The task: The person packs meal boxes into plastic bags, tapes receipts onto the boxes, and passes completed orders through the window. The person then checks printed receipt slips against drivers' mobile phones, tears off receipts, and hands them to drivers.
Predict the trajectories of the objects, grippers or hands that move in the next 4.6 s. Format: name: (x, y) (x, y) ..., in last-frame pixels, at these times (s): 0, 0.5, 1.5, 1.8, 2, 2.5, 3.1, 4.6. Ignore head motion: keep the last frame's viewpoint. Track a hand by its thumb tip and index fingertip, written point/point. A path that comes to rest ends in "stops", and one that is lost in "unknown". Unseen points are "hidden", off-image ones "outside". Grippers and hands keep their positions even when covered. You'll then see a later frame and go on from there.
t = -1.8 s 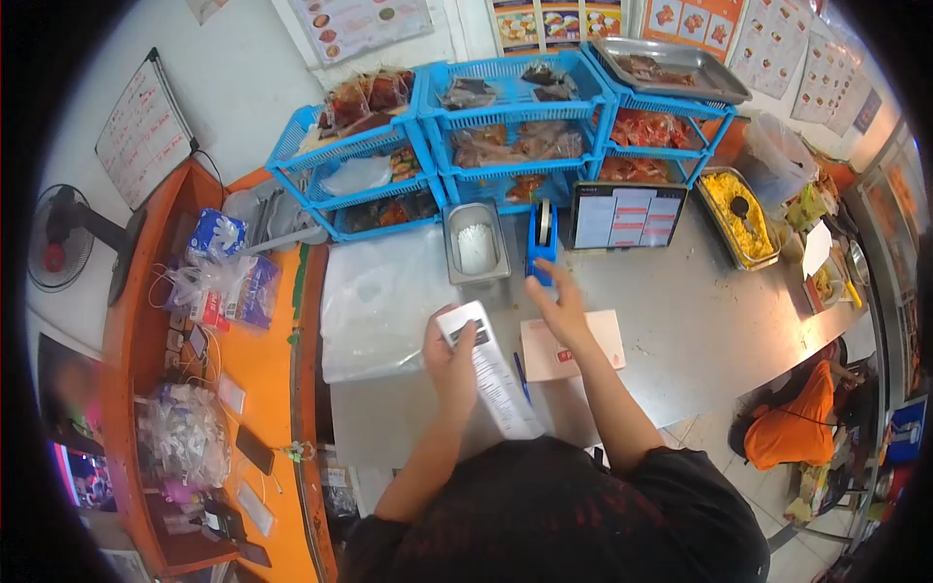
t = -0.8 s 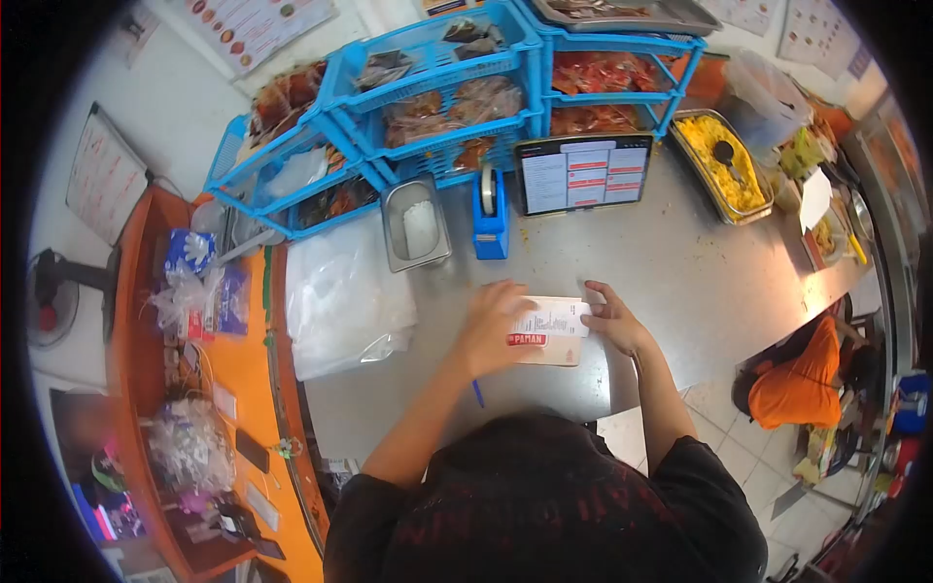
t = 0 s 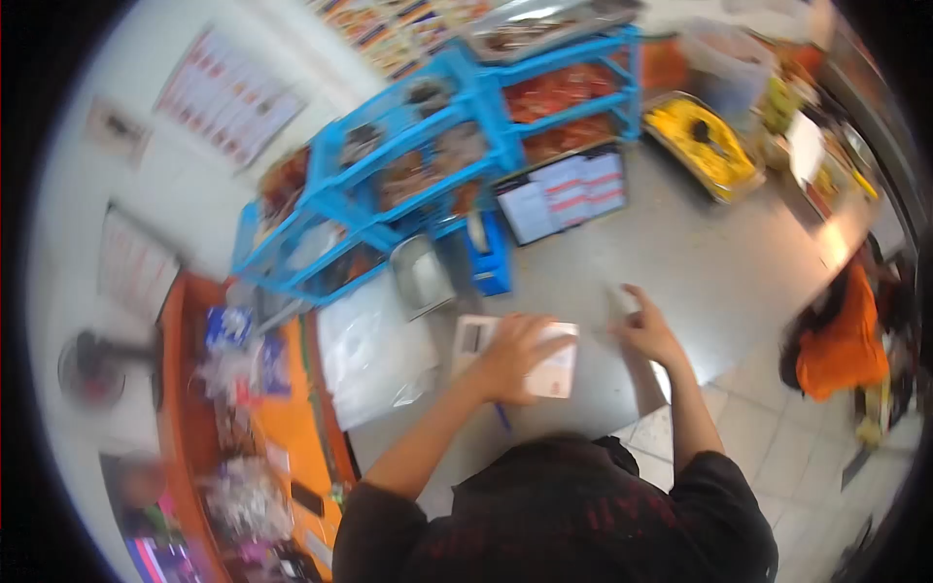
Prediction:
white and red meal box: (536, 361) (465, 377) stops
clear plastic bag: hidden (370, 360) (290, 414) (356, 419) (389, 448) (375, 431) (377, 408) (437, 422)
left hand: (537, 394)/(570, 340) (378, 377)/(364, 368) (275, 393)/(271, 359) (308, 442)/(337, 446) (334, 419)/(350, 416) (326, 425)/(318, 416) (293, 429)/(299, 426) (392, 449)/(391, 420)
right hand: (613, 330)/(624, 290) (387, 370)/(383, 355) (234, 388)/(256, 405) (365, 386)/(376, 359) (375, 470)/(365, 413) (404, 427)/(409, 430) (459, 378)/(460, 372) (474, 426)/(471, 408)

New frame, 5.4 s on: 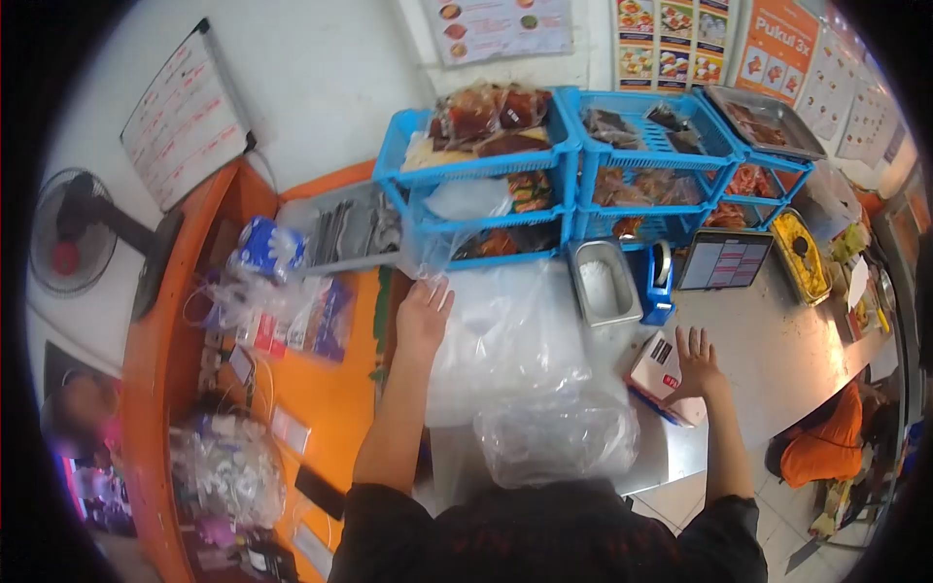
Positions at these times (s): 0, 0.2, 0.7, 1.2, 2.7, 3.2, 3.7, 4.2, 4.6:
white and red meal box: (666, 377) (665, 381) (634, 427) (556, 460) (539, 509) (506, 554) (562, 496) (572, 472) (656, 464)
printed order receipt: (675, 360) (673, 362) (630, 394) (544, 454) (537, 485) (504, 536) (554, 501) (595, 467) (627, 436)
clear plastic bag: (557, 440) (557, 440) (554, 452) (557, 412) (529, 462) (519, 504) (541, 441) (489, 412) (555, 492)
left hand: (419, 278)/(428, 274) (404, 324)/(408, 313) (499, 453)/(501, 439) (496, 432)/(490, 404) (472, 526)/(473, 517) (488, 556)/(485, 487) (558, 503)/(566, 492) (570, 442)/(549, 450) (576, 456)/(579, 460)
right hand: (663, 409)/(682, 330) (659, 410)/(676, 328) (640, 452)/(627, 355) (556, 468)/(539, 441) (599, 475)/(603, 447) (540, 530)/(530, 521) (488, 383)/(506, 380) (572, 467)/(602, 428) (528, 468)/(516, 436)

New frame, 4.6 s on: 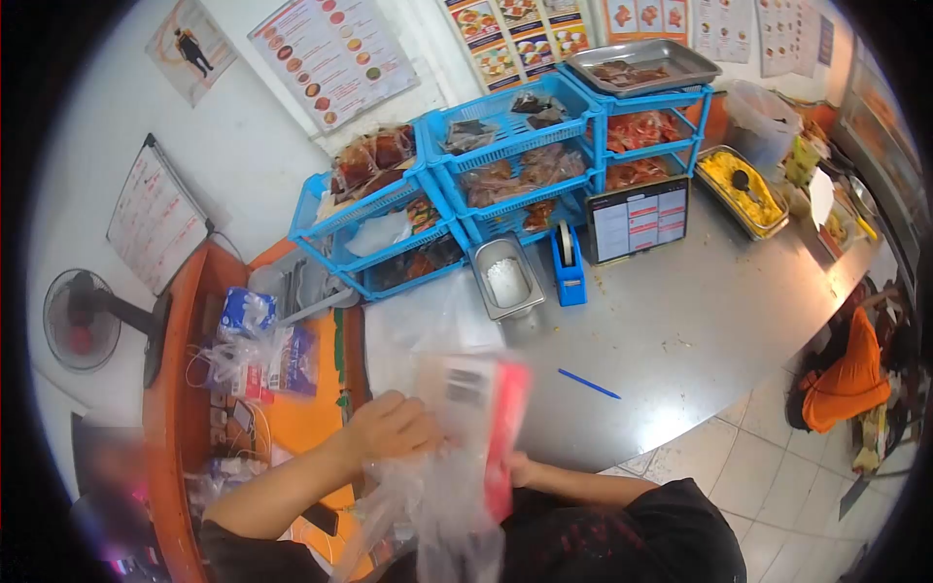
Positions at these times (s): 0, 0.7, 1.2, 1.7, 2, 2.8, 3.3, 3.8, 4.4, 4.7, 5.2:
white and red meal box: (474, 430) (490, 437) (486, 437) (460, 444) (473, 443) (477, 448) (480, 444) (486, 447) (489, 446) stops
printed order receipt: (464, 408) (486, 428) (479, 427) (446, 435) (463, 433) (471, 438) (472, 434) (484, 435) (490, 435) stops
clear plastic bag: (452, 474) (489, 449) (491, 453) (486, 470) (493, 470) (491, 480) (492, 480) (492, 477) (488, 462) stops
thin white zip tie: hidden hidden (535, 286) (485, 430) (498, 431) (494, 428) (488, 433) (545, 411) (631, 370) (687, 406) (638, 433)
left hand: (437, 433)/(427, 433) (491, 451)/(492, 446) (481, 456)/(487, 447) (466, 451)/(466, 432) (482, 463)/(483, 445) (485, 458)/(486, 452) (486, 457)/(490, 454) (477, 458)/(490, 455) (476, 461)/(485, 448) (479, 452)/(485, 440) (466, 445)/(479, 442)
right hand: (450, 459)/(440, 432) (505, 275)/(509, 273) (515, 270)/(523, 266) (489, 431)/(490, 431) (505, 432)/(501, 430) (494, 428)/(494, 431) (493, 434)/(493, 440) (688, 416)/(683, 402) (636, 396)/(626, 405) (686, 418)/(690, 409) (642, 431)/(639, 431)

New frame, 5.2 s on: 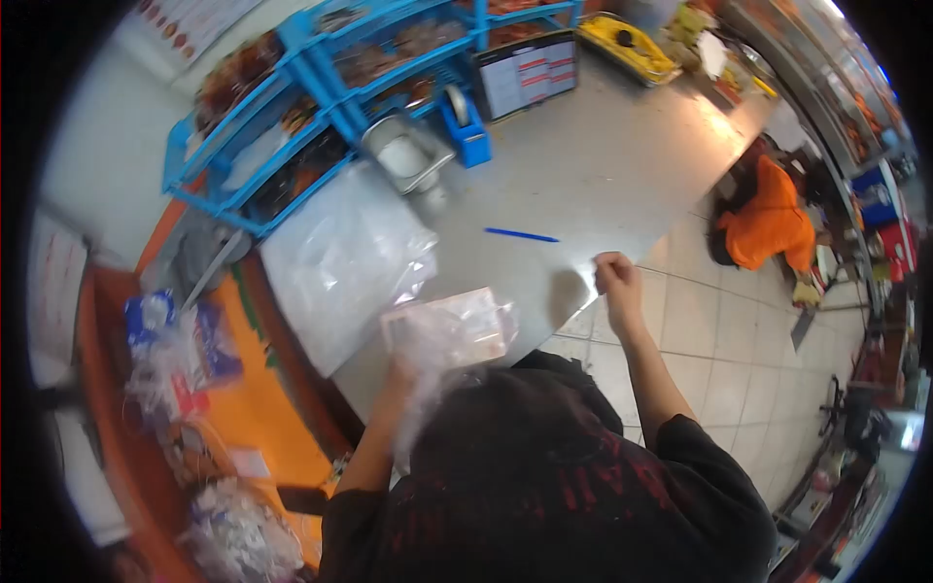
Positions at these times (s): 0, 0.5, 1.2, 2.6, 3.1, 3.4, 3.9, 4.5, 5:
white and red meal box: (445, 332) (431, 333) (454, 310) (450, 321) (217, 499) (148, 561) (148, 577) hidden hidden
printed order receipt: (442, 319) (417, 325) (447, 298) (439, 313) (199, 497) (164, 547) (145, 578) hidden hidden
clear plastic bag: (442, 350) (469, 356) (423, 321) (438, 326) (179, 498) (131, 560) hidden hidden hidden
left hand: (416, 347)/(429, 338) (448, 358)/(447, 330) (439, 333)/(441, 324) (456, 338)/(444, 334) (216, 519)/(209, 518) (136, 566)/(138, 569) unknown
right hand: (598, 264)/(595, 265) (452, 333)/(451, 328) (457, 341)/(452, 336) (486, 321)/(481, 318) (356, 313)/(359, 310) (289, 440)/(288, 441) (294, 466)/(293, 461) (437, 395)/(440, 389) (706, 146)/(712, 146)

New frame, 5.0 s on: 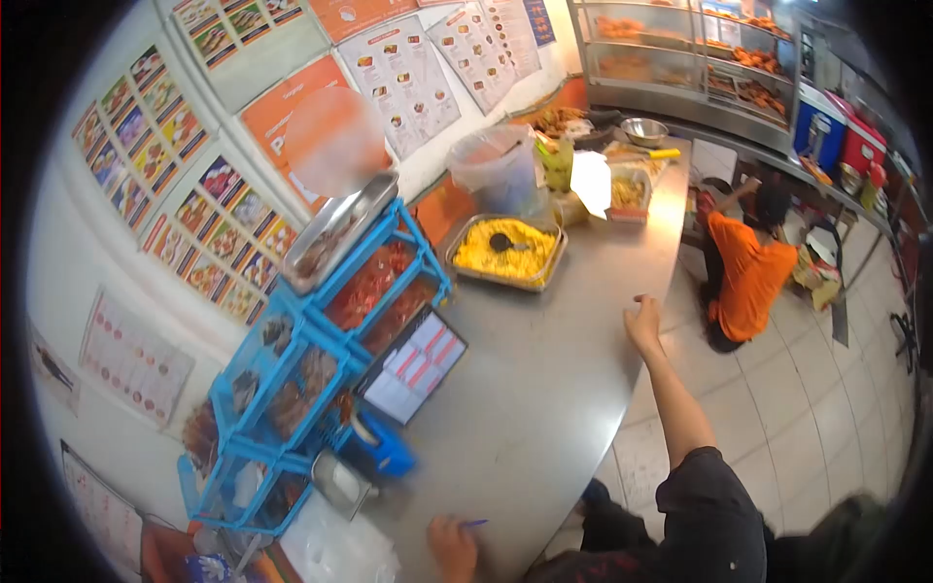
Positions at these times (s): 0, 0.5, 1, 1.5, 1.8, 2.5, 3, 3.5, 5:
blue pen: (466, 525) (432, 486) (430, 495) stops
open meal box of yellow rice and chicken: (624, 191) (625, 213) (524, 424) hidden hidden hidden (446, 511) stops
left hand: (463, 531)/(457, 521) (459, 478)/(449, 468) (464, 541)/(456, 535) outside unknown
right hand: (625, 312)/(633, 304) (618, 254)/(621, 236) (528, 475)/(522, 468) outside outside outside unknown

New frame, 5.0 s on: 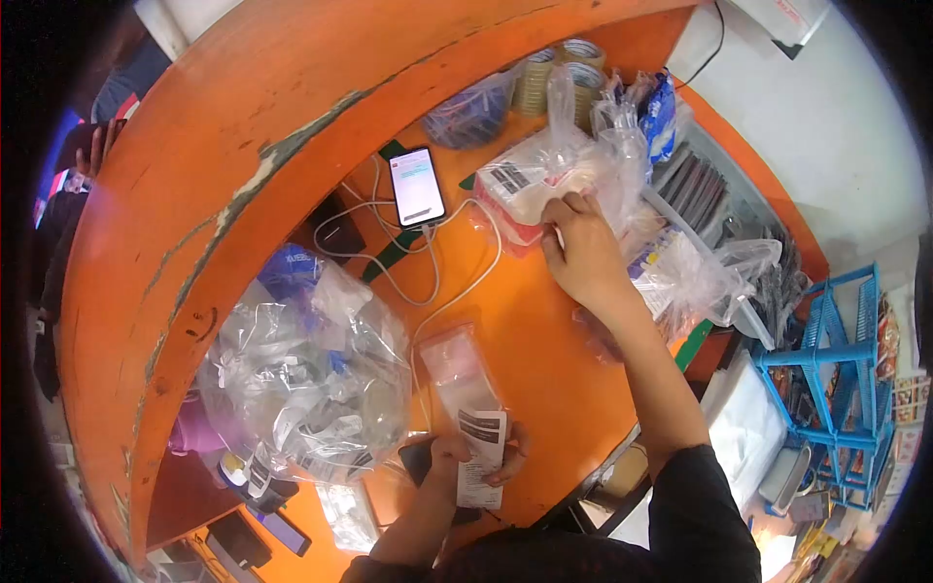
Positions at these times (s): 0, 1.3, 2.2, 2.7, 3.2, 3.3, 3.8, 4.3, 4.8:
printed receipt slip: (481, 455) (402, 540) (477, 524) outside outside (334, 580) hidden hidden hidden
bagged stack of red meal boxes: (536, 182) (557, 432) (561, 488) (550, 541) hidden hidden hidden hidden hidden
left hand: (463, 454)/(497, 441) (414, 483)/(419, 456) (465, 486)/(477, 443) (391, 541)/(403, 490) (322, 518)/(347, 506) (328, 519)/(344, 505) (226, 448)/(198, 441) (259, 332)/(241, 316) (715, 573)/(715, 562)
right hand: (554, 240)/(547, 218) (640, 380)/(644, 380) (557, 527)/(555, 500) (565, 528)/(571, 502) unknown

